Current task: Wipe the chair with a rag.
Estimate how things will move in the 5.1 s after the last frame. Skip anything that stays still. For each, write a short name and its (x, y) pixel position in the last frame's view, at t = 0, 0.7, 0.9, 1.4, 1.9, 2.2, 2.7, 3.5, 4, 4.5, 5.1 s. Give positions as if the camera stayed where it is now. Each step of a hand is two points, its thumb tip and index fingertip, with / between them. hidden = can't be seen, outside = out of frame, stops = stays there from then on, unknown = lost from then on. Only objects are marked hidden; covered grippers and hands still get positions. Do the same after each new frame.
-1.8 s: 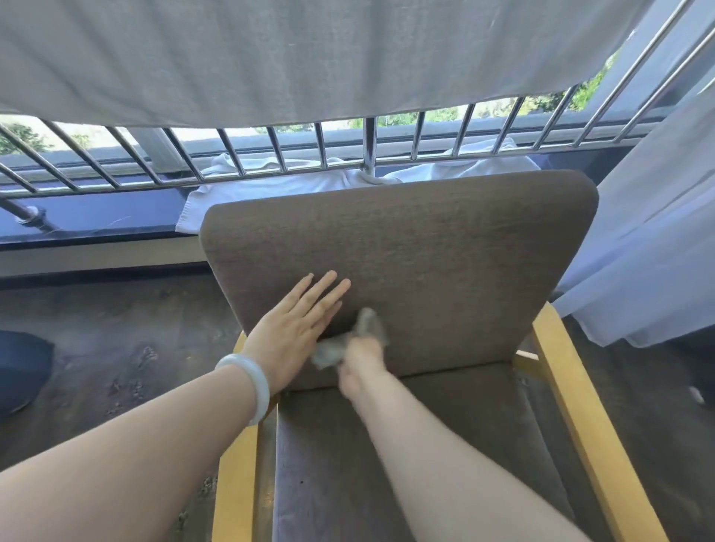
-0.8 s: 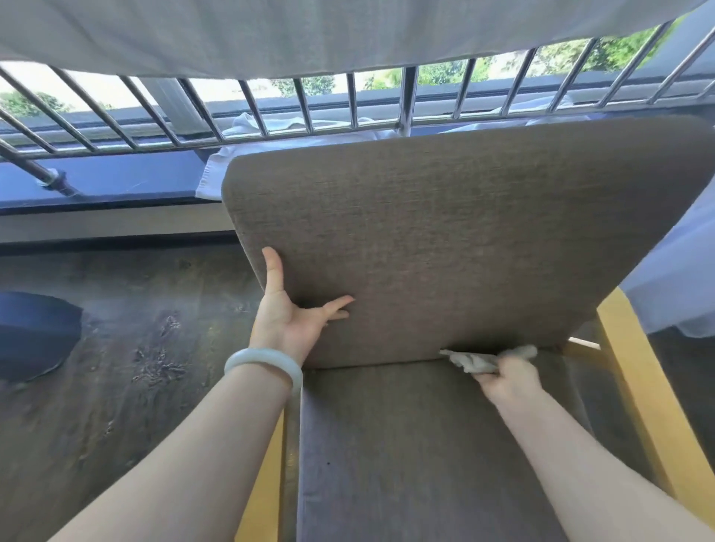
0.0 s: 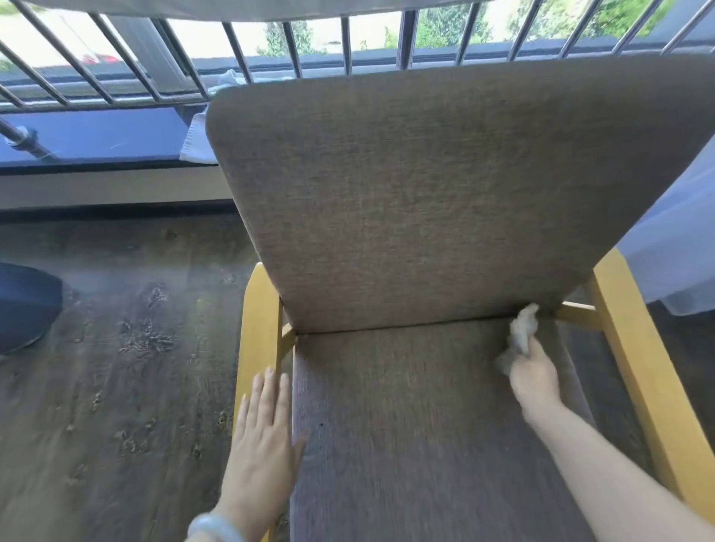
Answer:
gray rag: (518, 336) (534, 364) (426, 390) (534, 424) (564, 444) (420, 530) outside outside outside outside outside
left hand: (306, 433)/(282, 383) (289, 440)/(288, 393) (291, 437)/(296, 389) (297, 473)/(303, 421) (357, 541)/(361, 473) outside/(361, 469) outside/(370, 493) outside/(345, 535) outside/(320, 520) outside/(304, 534) outside/(308, 516)
right hand: (515, 353)/(506, 335) (525, 392)/(527, 349) (433, 424)/(409, 377) (520, 451)/(522, 406) (562, 478)/(555, 426) outside/(400, 522) outside outside outside outside outside

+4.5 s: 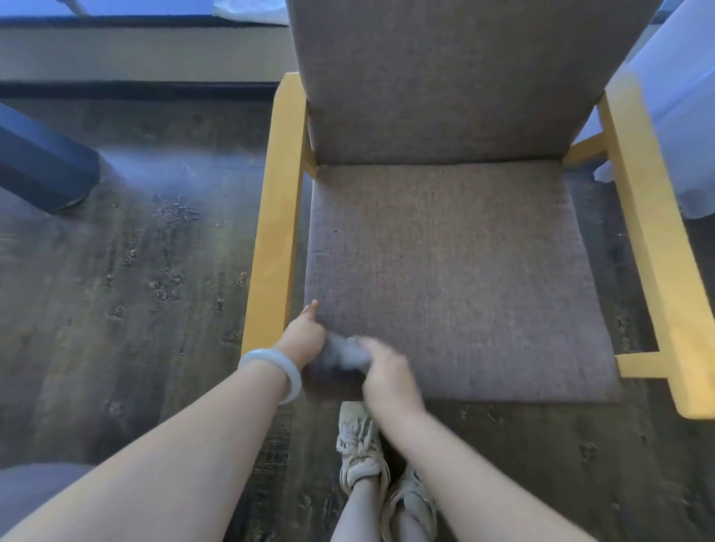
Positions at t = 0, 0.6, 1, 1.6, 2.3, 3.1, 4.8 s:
gray rag: (341, 353) (399, 318) (445, 331) (546, 375) (529, 328) outside outside
left hand: (320, 327)/(316, 299) (329, 305)/(320, 291) (355, 345)/(327, 292) (337, 337)/(333, 294) (400, 316)/(373, 269) outside outside
right hand: (371, 353)/(357, 333) (423, 342)/(392, 318) (451, 366)/(430, 336) (517, 400)/(531, 359) (571, 330)/(525, 304) outside outside

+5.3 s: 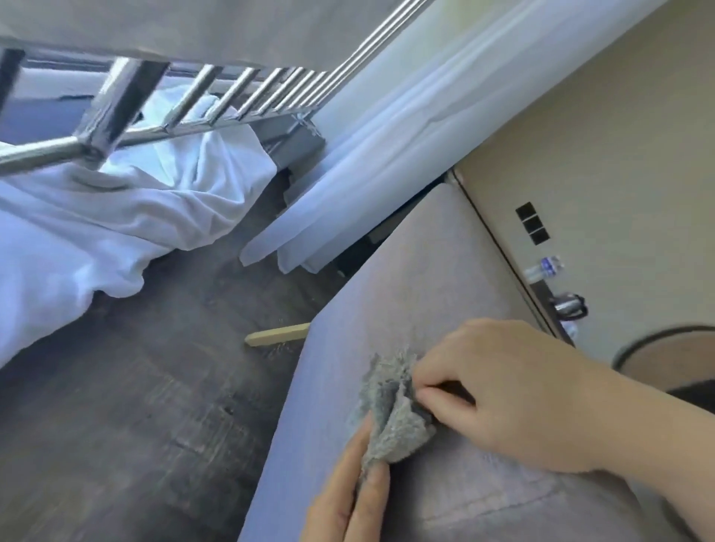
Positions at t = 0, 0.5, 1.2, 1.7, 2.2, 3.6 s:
gray rag: (373, 364) (392, 347) (413, 265) (422, 225) (393, 303) (387, 291)
right hand: (409, 382)/(446, 392) (427, 337)/(402, 313) (436, 301)/(423, 301) (435, 301)/(421, 288) (427, 297)/(406, 294) (406, 297)/(401, 290)

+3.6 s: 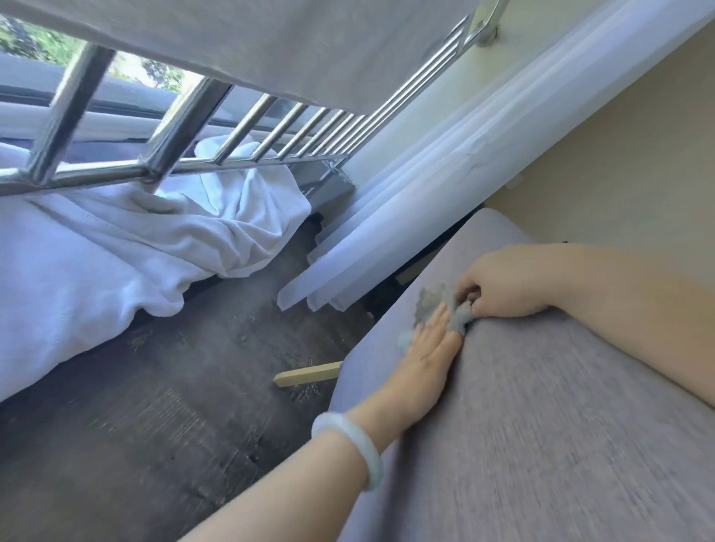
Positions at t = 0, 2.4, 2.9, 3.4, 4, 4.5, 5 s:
gray rag: (438, 313) hidden hidden (463, 386) (617, 236) hidden hidden

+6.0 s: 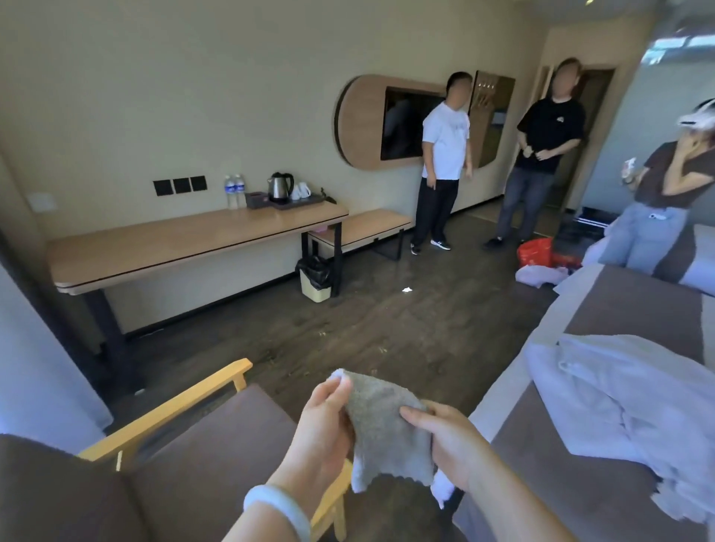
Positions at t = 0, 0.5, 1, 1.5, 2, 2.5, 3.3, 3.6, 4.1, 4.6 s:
gray rag: (387, 429) (406, 326) (411, 271) (360, 239) (265, 222) (204, 214) (104, 231) (80, 231) (78, 243) (63, 239)
left hand: (351, 381)/(358, 385) (387, 319)/(393, 304) (395, 267)/(399, 257) (346, 234)/(348, 232) (250, 214)/(254, 217) (195, 213)/(192, 213) (89, 231)/(86, 226) (63, 235)/(65, 225) (84, 245)/(70, 244) (63, 242)/(53, 234)
right hand: (400, 411)/(391, 414) (423, 314)/(425, 313) (425, 267)/(425, 263) (369, 232)/(370, 230) (267, 212)/(265, 217) (202, 203)/(204, 208) (118, 227)/(116, 227) (98, 228)/(89, 223) (86, 251)/(85, 246) (67, 242)/(60, 234)

